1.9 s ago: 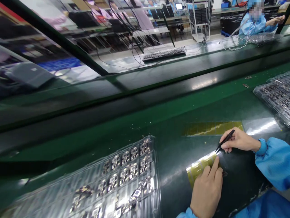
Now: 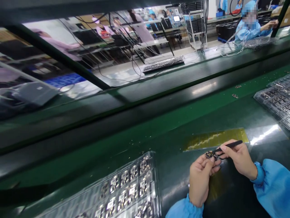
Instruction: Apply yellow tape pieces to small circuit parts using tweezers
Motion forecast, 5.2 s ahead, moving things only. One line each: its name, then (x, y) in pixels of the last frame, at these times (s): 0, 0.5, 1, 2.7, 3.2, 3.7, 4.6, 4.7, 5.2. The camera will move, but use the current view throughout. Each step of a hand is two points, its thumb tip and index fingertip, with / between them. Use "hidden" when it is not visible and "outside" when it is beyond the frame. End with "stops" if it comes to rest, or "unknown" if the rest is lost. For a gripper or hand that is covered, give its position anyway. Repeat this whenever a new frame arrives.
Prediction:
black tweezers: (228, 147) (226, 149) (226, 150) hidden hidden (227, 160) (224, 152) (225, 152) (235, 136)
small circuit part: (211, 156) (210, 155) (209, 154) hidden hidden (159, 125) stops

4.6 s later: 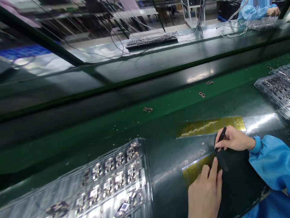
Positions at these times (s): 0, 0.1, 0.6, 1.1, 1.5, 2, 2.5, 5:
black tweezers: (220, 140) (222, 140) (234, 125) (241, 124) (241, 120) (223, 135) (222, 135) hidden
small circuit part: (202, 94) (202, 94) (202, 94) (202, 112) (202, 131) (208, 142) (207, 142) hidden
left hand: (217, 173)/(216, 159) (217, 173)/(216, 159) (200, 116)/(197, 118) (185, 91)/(184, 92) (198, 126)/(194, 127) (211, 143)/(207, 139) (211, 142)/(207, 140) unknown
right hand: (214, 149)/(217, 145) (215, 148)/(218, 144) (228, 126)/(229, 128) (235, 126)/(233, 129) (235, 119)/(231, 123) (217, 134)/(216, 136) (214, 135)/(215, 138) outside

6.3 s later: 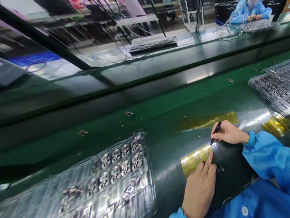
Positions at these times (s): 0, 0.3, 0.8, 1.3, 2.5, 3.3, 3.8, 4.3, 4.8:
black tweezers: (216, 133) (214, 133) (215, 133) (220, 121) (214, 129) (217, 132) (217, 128) (216, 138) (215, 135)
small circuit part: (220, 170) (220, 170) (220, 170) (194, 139) (195, 134) (193, 134) (152, 94) (144, 98) (144, 98)
left hand: (211, 174)/(214, 174) (211, 170)/(214, 172) (210, 171)/(214, 172) (198, 144)/(196, 141) (200, 138)/(200, 138) (201, 138)/(199, 141) (159, 104)/(157, 103) (206, 171)/(208, 169) (213, 166)/(212, 155)
right hand: (210, 138)/(213, 136) (208, 140)/(211, 136) (209, 139)/(213, 136) (215, 119)/(216, 121) (207, 128)/(210, 130) (211, 134)/(209, 133) (212, 130)/(209, 126) (210, 142)/(212, 144) (209, 142)/(212, 139)

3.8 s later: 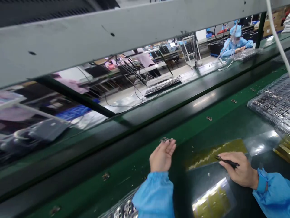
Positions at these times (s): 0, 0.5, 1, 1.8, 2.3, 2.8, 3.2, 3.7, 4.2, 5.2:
black tweezers: (227, 162) (228, 174) (226, 171) (229, 157) (227, 158) (230, 155) (232, 153) (226, 160) (226, 160) (229, 167)
small circuit part: (164, 140) (159, 150) stops
small circuit part: (209, 119) (209, 119) (209, 119) (209, 119) (199, 126) (192, 132) (222, 164) (209, 173) stops
left hand: (170, 143)/(169, 143) outside/(228, 217) (232, 212)/(229, 194) (207, 169)/(205, 166) (193, 127)/(191, 131) (185, 131)/(186, 134) (211, 168)/(208, 169) (218, 171)/(216, 167) (218, 171)/(217, 166) (213, 172)/(214, 171)
right hand: (222, 165)/(218, 161) (223, 181)/(225, 183) (222, 180)/(225, 175) (222, 161)/(225, 160) (222, 162)/(224, 161) (224, 156)/(226, 158) (226, 152)/(226, 155) (219, 159)/(222, 161) (219, 160)/(222, 161) (223, 170)/(221, 167)

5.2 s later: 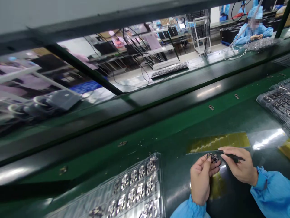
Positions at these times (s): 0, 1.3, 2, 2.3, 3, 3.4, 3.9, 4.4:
black tweezers: (230, 156) (227, 160) (228, 156) (231, 149) (233, 150) (232, 145) (226, 149) (226, 149)
small circuit part: (212, 158) (179, 127) stops
small circuit part: (211, 107) (211, 107) (211, 107) (211, 107) (213, 134) (215, 155) (215, 158) (214, 158)
left hand: (213, 158)/(214, 158) (228, 199)/(227, 183) (226, 202)/(225, 184) (203, 143)/(200, 142) unknown
right hand: (224, 157)/(223, 155) (222, 166)/(225, 165) (221, 162)/(226, 159) (224, 153)/(228, 153) (227, 151)/(229, 154) (228, 142)/(227, 145) (221, 149)/(222, 150) (221, 148)/(222, 149)

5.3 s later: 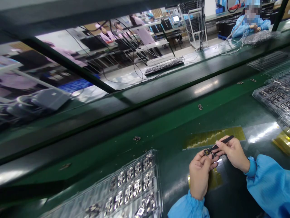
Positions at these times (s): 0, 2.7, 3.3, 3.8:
black tweezers: (221, 144) (227, 144) (223, 156) (224, 150)
small circuit part: (209, 153) (158, 125) stops
right hand: (216, 142)/(217, 144) (219, 147)/(220, 149) (216, 163)/(221, 160) (218, 156)/(222, 154)

